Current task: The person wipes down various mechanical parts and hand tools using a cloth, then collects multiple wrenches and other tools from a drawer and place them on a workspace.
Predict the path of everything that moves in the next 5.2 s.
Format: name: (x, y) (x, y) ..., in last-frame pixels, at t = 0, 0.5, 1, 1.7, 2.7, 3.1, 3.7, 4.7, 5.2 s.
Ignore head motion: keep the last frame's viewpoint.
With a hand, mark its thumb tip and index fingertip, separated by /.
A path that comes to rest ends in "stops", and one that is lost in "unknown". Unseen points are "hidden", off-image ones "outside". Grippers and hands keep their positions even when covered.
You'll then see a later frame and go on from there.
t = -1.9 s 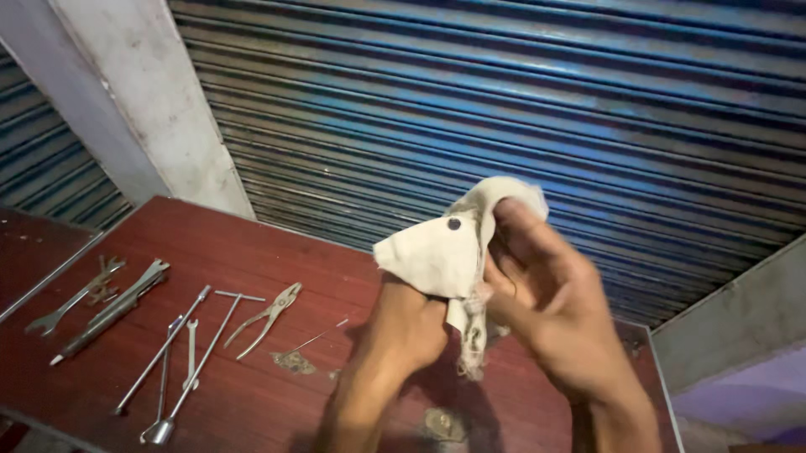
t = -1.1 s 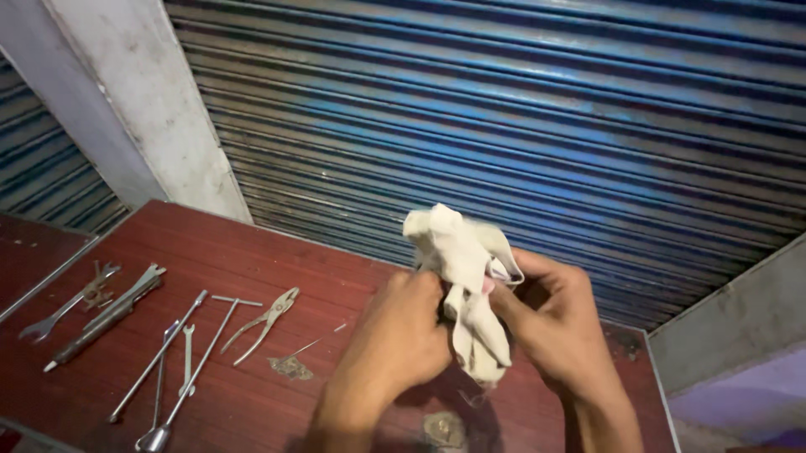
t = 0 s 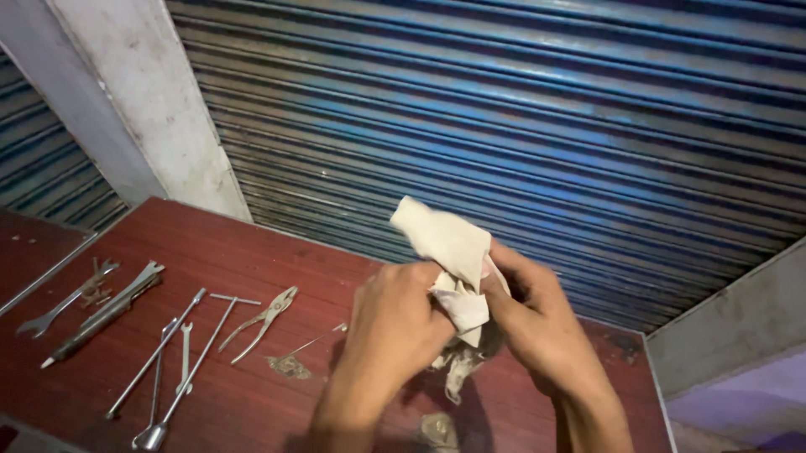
off-white cloth rag: (453, 262) (445, 261) (467, 278) (485, 293) (549, 236) (434, 257) (457, 309) (507, 210) (475, 302)
long metal bolt with nut: hidden hidden hidden hidden (423, 272) (398, 224) (411, 238) (394, 271) (386, 287)
left hand: (461, 292)/(453, 283) (430, 296)/(441, 286) (435, 298)/(446, 282) (438, 305)/(456, 303) (422, 241)/(438, 258) (403, 235)/(418, 225) (426, 242)/(415, 227) (423, 243)/(436, 235) (443, 290)/(460, 286)
right hand: (473, 276)/(458, 241) (485, 275)/(470, 258) (483, 259)/(481, 250) (499, 273)/(488, 269) (548, 249)/(536, 235) (430, 284)/(424, 252) (454, 316)/(439, 296) (499, 253)/(481, 222) (495, 286)/(492, 307)

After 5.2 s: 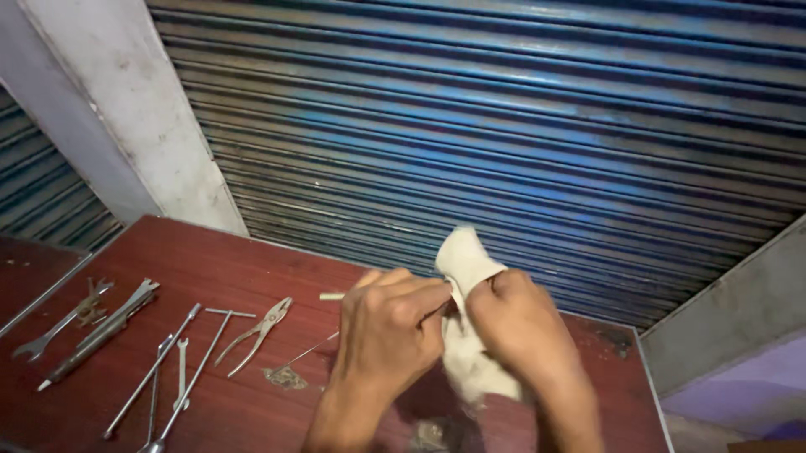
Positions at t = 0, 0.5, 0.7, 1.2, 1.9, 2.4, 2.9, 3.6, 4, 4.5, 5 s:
off-white cloth rag: (469, 308) (473, 266) (446, 279) (459, 255) (513, 251) (505, 252) (508, 257) (512, 263) (487, 260) (511, 232) (492, 256)
long metal bolt with nut: (378, 296) (404, 220) (382, 236) (447, 198) (476, 256) (409, 226) (405, 238) (412, 243) (448, 227) (553, 198) (503, 216)
left hand: (434, 297)/(450, 293) (438, 245)/(455, 247) (400, 251)/(422, 250) (411, 253)/(437, 247) (445, 274)/(457, 295) (411, 254)/(423, 277) (436, 260)/(419, 286) (468, 297)/(409, 309) (434, 285)/(442, 279) (473, 278)/(466, 268) (474, 271)/(483, 261)
right hand: (487, 292)/(485, 313) (456, 290)/(445, 270) (433, 306)/(425, 288) (455, 300)/(446, 266) (539, 257)/(527, 233) (527, 265)/(528, 230) (538, 263)/(527, 236) (543, 266)/(532, 246) (479, 282)/(461, 251) (510, 257)/(498, 245) (487, 264)/(472, 252)

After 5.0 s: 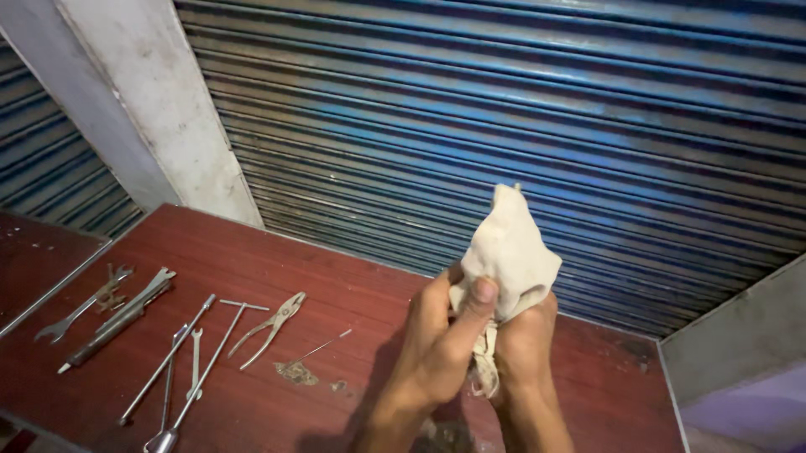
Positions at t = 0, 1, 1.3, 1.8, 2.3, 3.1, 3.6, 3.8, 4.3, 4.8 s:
off-white cloth rag: (508, 262) (489, 279) (565, 254) (537, 272) (537, 260) (514, 266) (516, 268) (510, 267) (554, 290) (493, 267)
long metal bolt with nut: (521, 220) (413, 255) (447, 230) hidden hidden (435, 328) (439, 331) (446, 314) (464, 269) (461, 267)
left hand: (491, 280)/(499, 267) (421, 246)/(414, 245) (413, 241)/(398, 247) (462, 305)/(473, 291) (457, 302)/(469, 279) (464, 312)/(466, 290) (473, 310)/(454, 308) (463, 308)/(457, 310) (446, 290)/(440, 263) (447, 293)/(429, 281)
right hand: (502, 269)/(487, 257) (502, 286)/(495, 269) (559, 261)/(540, 224) (549, 264)/(526, 248) (528, 267)/(508, 245) (503, 276)/(506, 246) (508, 272)/(514, 252) (499, 276)/(508, 244) (596, 303)/(525, 254) (492, 278)/(494, 257)

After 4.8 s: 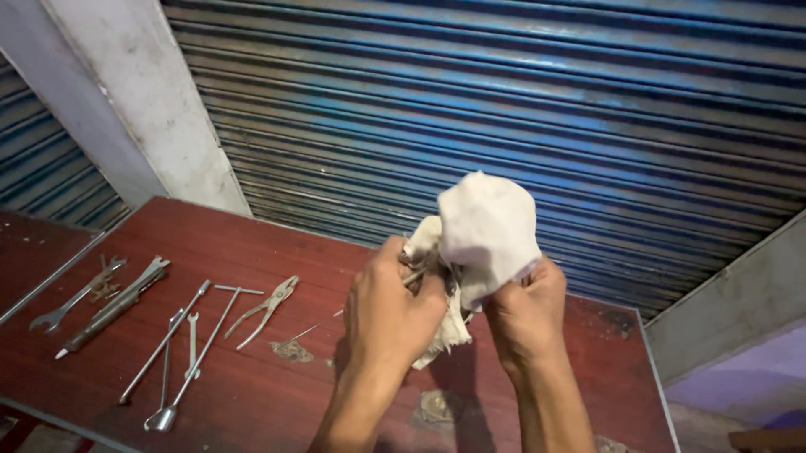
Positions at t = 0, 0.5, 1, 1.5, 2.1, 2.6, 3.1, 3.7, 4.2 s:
off-white cloth rag: (479, 245) (543, 254) (556, 289) (511, 283) (519, 221) (405, 261) (456, 247) (439, 230) (496, 229)
long metal bolt with nut: (448, 244) (446, 242) (451, 305) (394, 276) (383, 243) (396, 272) (411, 304) hidden hidden
left hand: (435, 269)/(418, 259) (430, 251)/(422, 272) (475, 295)/(462, 318) (419, 270)/(409, 266) (381, 265)/(396, 253) (412, 287)/(406, 260) (427, 297)/(422, 292) (448, 285)/(457, 275) (481, 296)/(479, 282)
right hand: (477, 256)/(480, 236) (555, 251)/(505, 221) (507, 294)/(499, 275) (515, 269)/(504, 257) (510, 249)/(527, 216) (459, 258)/(462, 222) (496, 261)/(491, 248) (485, 259)/(472, 221) (542, 249)/(526, 220)

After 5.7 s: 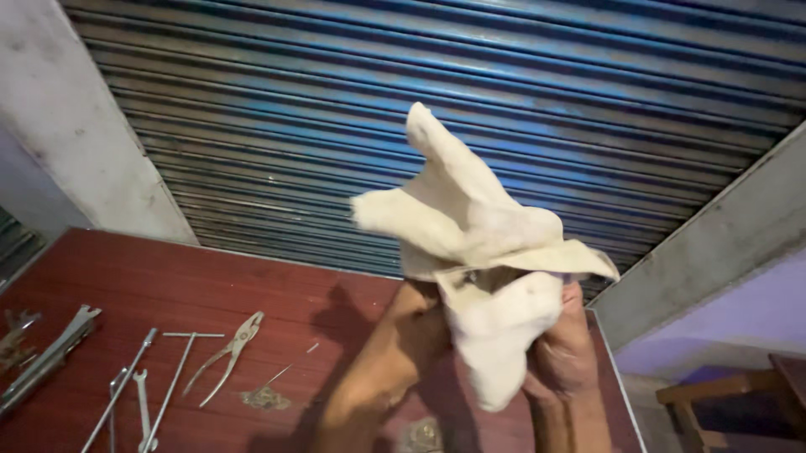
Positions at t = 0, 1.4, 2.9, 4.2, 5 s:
off-white cloth rag: (485, 252) (471, 267) (425, 308) (363, 285) (373, 277)
long metal bolt with nut: hidden hidden (364, 281) (312, 228) (312, 236)
left hand: (470, 304)/(485, 271) (399, 288)/(431, 270) (387, 280)/(395, 277) (328, 238)/(332, 226) (323, 230)/(326, 215)
right hand: (522, 286)/(517, 247) (493, 251)/(477, 242) (452, 259)/(431, 258) (376, 272)/(372, 300) (386, 263)/(363, 281)

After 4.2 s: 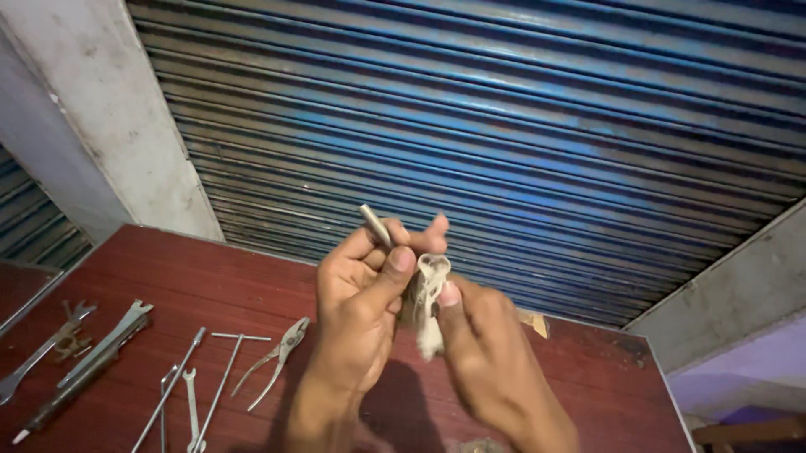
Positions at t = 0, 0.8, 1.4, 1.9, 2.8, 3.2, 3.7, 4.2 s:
off-white cloth rag: (428, 299) (438, 291) (404, 279) (450, 295) (504, 250) (568, 288) (561, 321) (442, 259)
long metal bolt with nut: (388, 242) (388, 249) (352, 245) (394, 259) (479, 268) (454, 254) (423, 238) hidden
left hand: (405, 252)/(407, 240) (400, 244)/(401, 229) (370, 241)/(369, 237) (385, 245)/(388, 230) (464, 277)/(440, 281) (476, 315)/(485, 325) (400, 253)/(403, 248) (435, 289)/(446, 281)
right hand: (445, 287)/(435, 314) (453, 277)/(427, 295) (408, 317)/(408, 282) (459, 289)/(424, 280) (537, 255)/(531, 232) (644, 248)/(611, 282) (582, 252)/(545, 243) (454, 283)/(442, 257)

